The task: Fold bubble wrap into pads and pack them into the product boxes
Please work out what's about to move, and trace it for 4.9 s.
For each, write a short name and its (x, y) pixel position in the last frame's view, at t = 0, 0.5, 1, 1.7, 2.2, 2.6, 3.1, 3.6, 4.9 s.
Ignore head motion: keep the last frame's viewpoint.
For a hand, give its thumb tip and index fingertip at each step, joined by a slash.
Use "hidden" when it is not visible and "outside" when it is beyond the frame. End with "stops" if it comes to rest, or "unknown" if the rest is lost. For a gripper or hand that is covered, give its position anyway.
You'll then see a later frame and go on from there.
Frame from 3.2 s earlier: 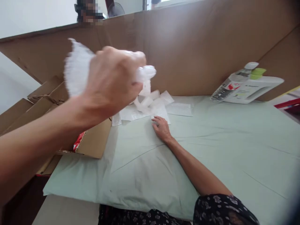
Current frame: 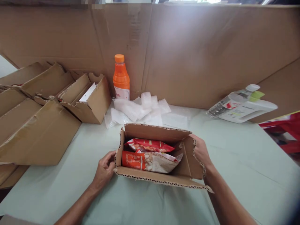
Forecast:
cardboard box with red snack packets: (157, 157) (157, 157) (149, 152) (142, 131) (143, 117) stops
bubble wrap strip: (130, 109) (132, 106) (200, 160) (200, 160) (190, 163) outside outside (138, 218) (137, 173)
left hand: (117, 163)/(120, 158) (118, 160)/(122, 155) (116, 163)/(116, 163) (125, 149)/(121, 140) (120, 168)/(120, 158) (157, 206)/(146, 170) outside outside/(129, 197) (126, 195)/(126, 174)
right hand: (177, 137)/(173, 135) (142, 106)/(140, 106) (219, 184)/(219, 174) (169, 156)/(167, 144) (206, 170)/(201, 166) outside (172, 205)/(166, 186) (150, 159)/(146, 154) (152, 189)/(151, 176)

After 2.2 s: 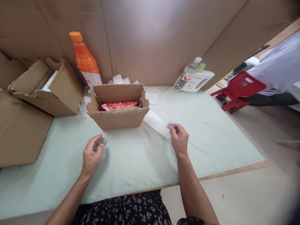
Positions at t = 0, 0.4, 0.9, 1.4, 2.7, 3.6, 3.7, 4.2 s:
bubble wrap strip: (157, 124) (213, 151) (131, 171) (122, 170) (116, 141) (120, 137) (120, 139) (119, 140)
left hand: (103, 144)/(102, 137) (134, 158)/(127, 140) (129, 192)/(132, 175) (120, 190)/(117, 163) (110, 159)/(110, 147) (115, 162)/(118, 151) (114, 162)/(119, 155) (115, 153)/(116, 143)
right hand: (169, 126)/(167, 126) (193, 163)/(192, 155) (140, 148)/(138, 141) (128, 130)/(124, 128) (132, 151)/(130, 142) (127, 155)/(124, 153) (126, 155)/(123, 153) (126, 154)/(123, 151)

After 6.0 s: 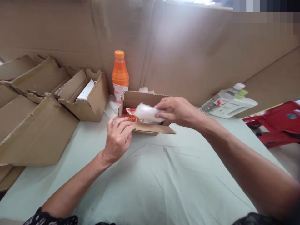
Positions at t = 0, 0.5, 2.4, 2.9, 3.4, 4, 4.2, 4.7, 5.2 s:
cardboard box with red snack packets: (144, 114) (144, 114) outside outside (243, 128) stops
cardboard box with white carton: (84, 96) (84, 96) (84, 96) (84, 96) (84, 96) (84, 96) (84, 96) (85, 127) (89, 147)
left hand: (129, 130)/(135, 130) (120, 128)/(116, 114) (217, 165)/(215, 155) (192, 175)/(202, 177) (192, 177)/(200, 178) (146, 154)/(150, 144) (103, 114)/(92, 98) (79, 150)/(76, 134) (62, 202)/(34, 189)
right hand: (157, 114)/(156, 115) (170, 110)/(166, 110) (270, 205)/outside (269, 152)/outside (254, 152)/(276, 155) (153, 132)/(153, 126) (150, 131)/(150, 125) (150, 131)/(150, 125) (126, 151)/(126, 134)

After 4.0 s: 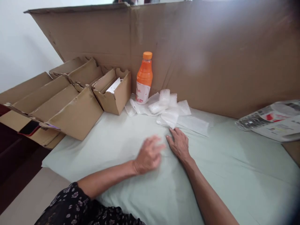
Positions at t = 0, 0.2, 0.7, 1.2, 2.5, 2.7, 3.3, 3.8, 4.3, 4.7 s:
cardboard box with white carton: (113, 91) (113, 91) (109, 116) (108, 133) (161, 128) (161, 128) (154, 124) (157, 121) (161, 111) (161, 111)
bubble wrap strip: (165, 97) (165, 97) (165, 97) (165, 97) (166, 97) (187, 93) (200, 155) (216, 159) (216, 159) (208, 156)
left hand: (158, 154)/(164, 146) (124, 108)/(119, 92) (102, 131)/(104, 117) (84, 167)/(69, 151) (138, 139)/(131, 126) (138, 139)/(132, 128) (138, 140)/(132, 130) (139, 137)/(136, 130) (144, 125)/(140, 114) (137, 151)/(134, 138)
right hand: (169, 136)/(170, 130) (166, 134)/(167, 128) (166, 134)/(167, 128) (139, 145)/(142, 130) (166, 101)/(168, 95) (196, 97)/(195, 91) (229, 180)/(215, 174) (173, 140)/(175, 131) (175, 129)/(177, 122) (177, 157)/(179, 152)

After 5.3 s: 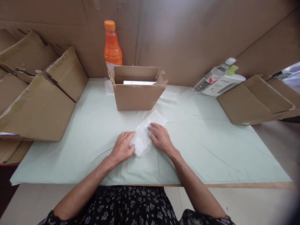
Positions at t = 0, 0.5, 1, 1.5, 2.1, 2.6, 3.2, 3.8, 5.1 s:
bubble wrap strip: (147, 133) (137, 144) (131, 153) (134, 151) (134, 135) (131, 148) (131, 147) (130, 146) (130, 144)
left hand: (131, 144)/(136, 134) (123, 157)/(131, 145) (124, 150)/(135, 141) (127, 152)/(135, 144) (127, 149)/(131, 138) (126, 137)/(133, 129) (113, 177)/(129, 166) (121, 165)/(123, 151) (122, 160)/(125, 149)
right hand: (150, 134)/(147, 129) (143, 141)/(139, 137) (130, 191)/(126, 188) (141, 127)/(139, 124) (142, 137)/(136, 134) (126, 184)/(125, 186) (142, 183)/(132, 176) (140, 170)/(139, 161) (137, 164)/(134, 158)

